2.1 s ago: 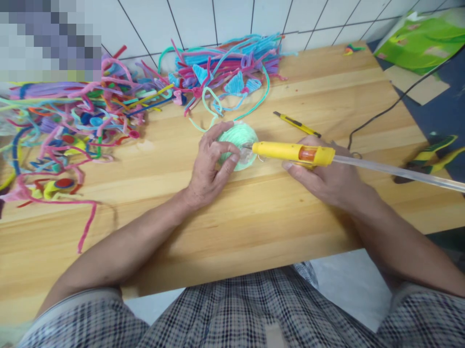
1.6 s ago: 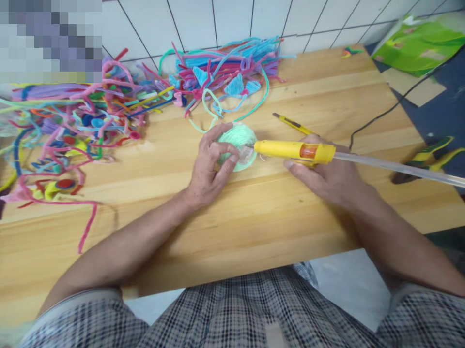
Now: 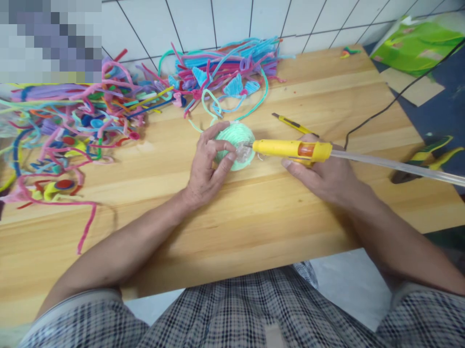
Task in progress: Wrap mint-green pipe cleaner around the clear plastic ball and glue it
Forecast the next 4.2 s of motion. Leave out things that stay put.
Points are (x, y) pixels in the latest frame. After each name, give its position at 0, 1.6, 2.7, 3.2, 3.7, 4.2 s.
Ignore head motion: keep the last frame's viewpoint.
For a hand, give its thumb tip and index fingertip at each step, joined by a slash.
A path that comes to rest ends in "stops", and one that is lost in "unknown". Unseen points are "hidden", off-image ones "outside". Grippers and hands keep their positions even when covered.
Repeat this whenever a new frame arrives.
yellow hot glue gun: (293, 150) (293, 147) hidden (342, 103) (323, 98) (323, 98)
left hand: (233, 159)/(235, 150) (234, 159)/(234, 151) (233, 157)/(227, 143) (226, 152)/(220, 126) (228, 151)/(222, 127) (227, 150)/(217, 124)

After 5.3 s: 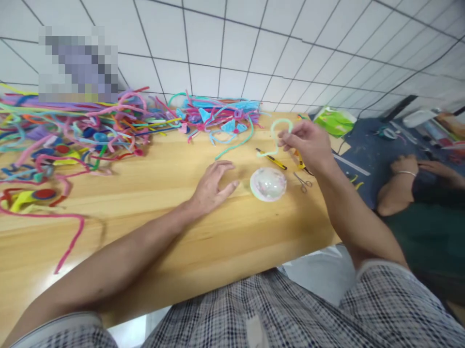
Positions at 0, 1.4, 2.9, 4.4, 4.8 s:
mint-green pipe cleaner: (277, 130) (277, 141) (301, 109) (295, 102) (291, 119)
left hand: (237, 183)/(236, 169) (263, 158)/(246, 170) (269, 162)/(257, 179) (267, 143)/(254, 164) (265, 152)/(255, 165)
right hand: (274, 131)/(287, 135) (288, 132)/(284, 139) (272, 120)/(267, 139) (262, 133)/(259, 145) (264, 128)/(263, 142)

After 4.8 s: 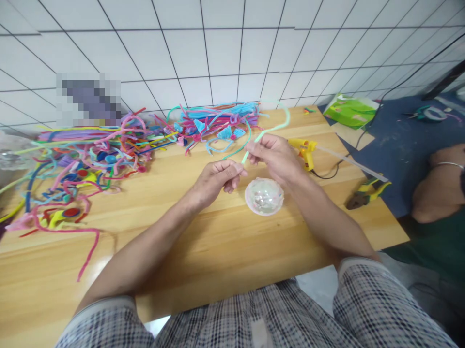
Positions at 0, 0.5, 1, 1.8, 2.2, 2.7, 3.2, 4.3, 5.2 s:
clear plastic ball wrapped in mint green: (264, 196) (264, 196) (264, 196) (243, 185) (221, 184) (219, 183) (219, 182) (217, 187) (216, 184)
mint-green pipe cleaner: (270, 130) (246, 151) (297, 130) (262, 165) (238, 184) (276, 189) (271, 188) (271, 189) (284, 198)
yellow utility knife: (273, 164) (273, 164) (273, 164) (273, 164) (273, 164) (273, 164) (273, 164) (273, 164) (263, 158)
left hand: (249, 166)/(244, 177) (246, 162)/(241, 175) (251, 167)/(244, 179) (238, 184)/(236, 162) (207, 178)/(213, 163) (224, 192)/(215, 166) (220, 187)/(213, 162) (219, 191)/(218, 167) (215, 186)/(213, 165)
right hand: (242, 142)/(251, 153) (249, 150)/(252, 154) (246, 161)/(248, 169) (259, 164)/(267, 170) (237, 183)/(244, 184) (236, 179)/(242, 180) (235, 190)/(228, 188) (234, 186)/(233, 186) (268, 159)/(269, 162)

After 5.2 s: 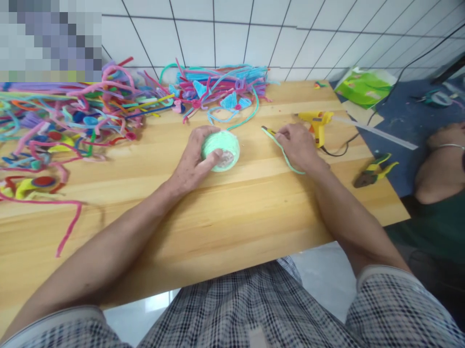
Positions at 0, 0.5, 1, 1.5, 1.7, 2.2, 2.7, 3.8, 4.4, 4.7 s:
yellow utility knife: (271, 132) (274, 124) (248, 150) stops
right hand: (276, 134)/(277, 137) (275, 129)/(278, 129) (252, 152)/(243, 147) (254, 153)/(245, 150) stops

